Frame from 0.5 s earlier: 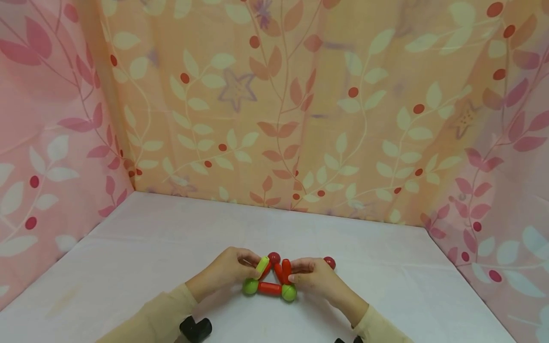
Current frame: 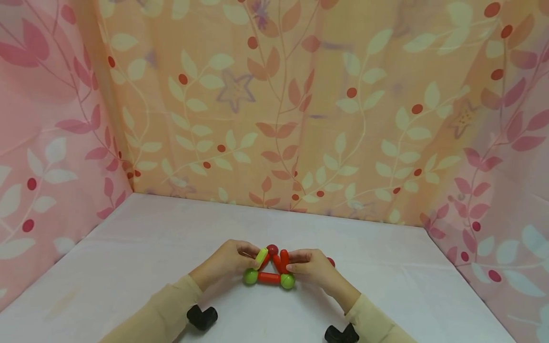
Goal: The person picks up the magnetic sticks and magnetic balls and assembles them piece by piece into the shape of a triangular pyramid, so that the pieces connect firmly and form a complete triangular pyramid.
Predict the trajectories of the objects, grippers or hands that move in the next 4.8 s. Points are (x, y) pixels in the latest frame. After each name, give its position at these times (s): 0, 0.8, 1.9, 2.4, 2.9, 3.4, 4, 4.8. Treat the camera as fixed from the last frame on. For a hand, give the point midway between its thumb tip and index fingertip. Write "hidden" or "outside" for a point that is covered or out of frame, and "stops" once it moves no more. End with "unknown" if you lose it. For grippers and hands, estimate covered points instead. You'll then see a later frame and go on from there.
red magnetic stick: (305, 266) (305, 266) (307, 267) (303, 256) (295, 247) (289, 242) (280, 240) (275, 243)
left hand: (261, 263) (250, 261) (248, 273) stops
right hand: (284, 265) (300, 250) (304, 265) (301, 256) (294, 245) (287, 240) (280, 237) (273, 241)

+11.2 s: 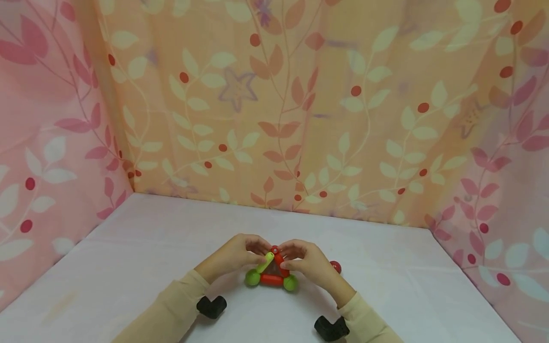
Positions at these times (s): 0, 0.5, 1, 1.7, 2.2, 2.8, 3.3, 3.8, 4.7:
dark red magnetic ball: (335, 268) (335, 268) (335, 268) (335, 268) (335, 268) (332, 269) (301, 251) (281, 244) (275, 248)
left hand: (268, 258) (269, 258) (269, 258) (254, 259) (247, 274) stops
right hand: (277, 259) (277, 258) (277, 259) (319, 247) (337, 260) (332, 266) (303, 248) (281, 241) (273, 247)

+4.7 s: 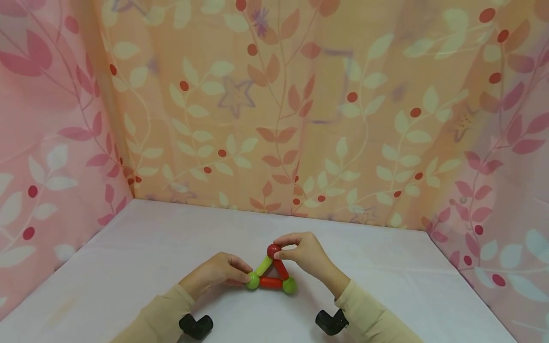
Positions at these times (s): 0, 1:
left hand: (250, 279) (262, 268)
right hand: (271, 250) (279, 260)

